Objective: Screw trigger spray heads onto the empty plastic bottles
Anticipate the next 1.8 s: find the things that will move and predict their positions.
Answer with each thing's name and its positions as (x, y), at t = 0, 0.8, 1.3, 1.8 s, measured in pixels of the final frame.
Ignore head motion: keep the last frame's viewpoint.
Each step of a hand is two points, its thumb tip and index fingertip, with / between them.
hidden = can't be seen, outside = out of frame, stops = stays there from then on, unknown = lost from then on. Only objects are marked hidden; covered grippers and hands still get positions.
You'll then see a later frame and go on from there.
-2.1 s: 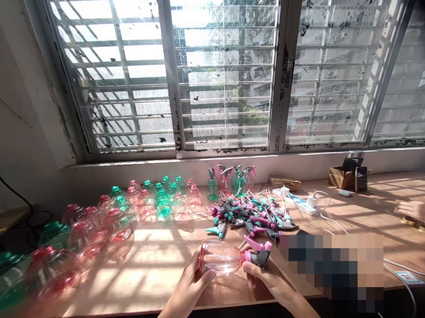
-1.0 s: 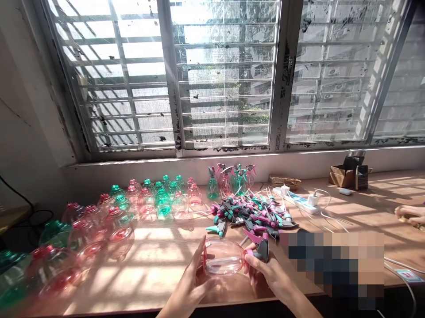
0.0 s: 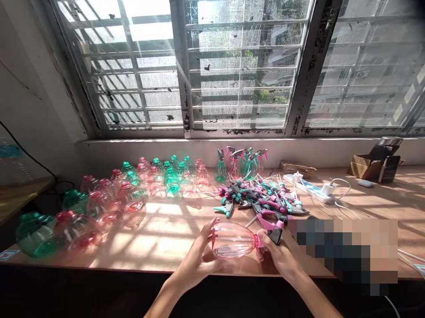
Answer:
pink translucent plastic bottle: (232, 240) (219, 241) (225, 240) (208, 211)
pink and gray trigger spray head: (272, 231) (263, 255) (262, 237) (207, 185)
left hand: (225, 258)/(217, 219) (212, 237)/(212, 221) (219, 242)/(215, 219) (215, 217)/(204, 196)
right hand: (259, 232)/(258, 251) (243, 253)/(246, 254) (252, 245)/(252, 248) (243, 252)/(242, 235)

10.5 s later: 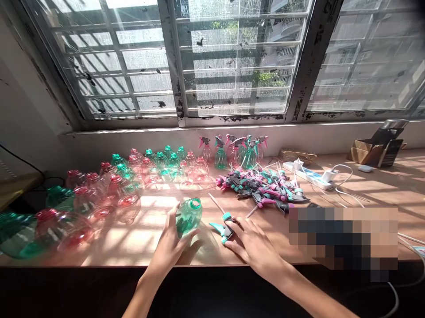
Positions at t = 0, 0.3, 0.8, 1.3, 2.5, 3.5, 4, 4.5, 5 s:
green translucent plastic bottle: (188, 218) (186, 215) (190, 217) (197, 220) (222, 229) stops
teal and gray trigger spray head: (225, 231) (223, 230) (245, 240) (275, 218) (264, 226) (266, 228) (264, 226) stops
left hand: (195, 227)/(180, 203) (190, 225)/(175, 202) (193, 228)/(180, 205) (196, 233)/(188, 208) (212, 237)/(209, 211) (211, 242)/(203, 210) (211, 243)/(201, 210) (213, 250)/(203, 210) (213, 249)/(202, 210)
right hand: (229, 242)/(227, 226) (232, 246)/(226, 226) (251, 247)/(238, 233) (292, 211)/(267, 214) (246, 231)/(246, 235) (249, 233)/(249, 238) (247, 233)/(247, 236) (247, 231)/(247, 236) (249, 230)/(248, 230)

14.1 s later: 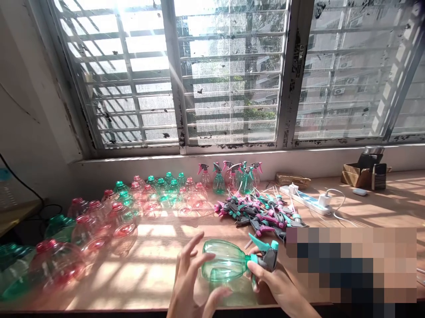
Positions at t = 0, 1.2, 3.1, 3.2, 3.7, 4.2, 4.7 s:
right hand: (250, 262)/(249, 264) (251, 262)/(251, 276) (253, 258)/(252, 259) stops

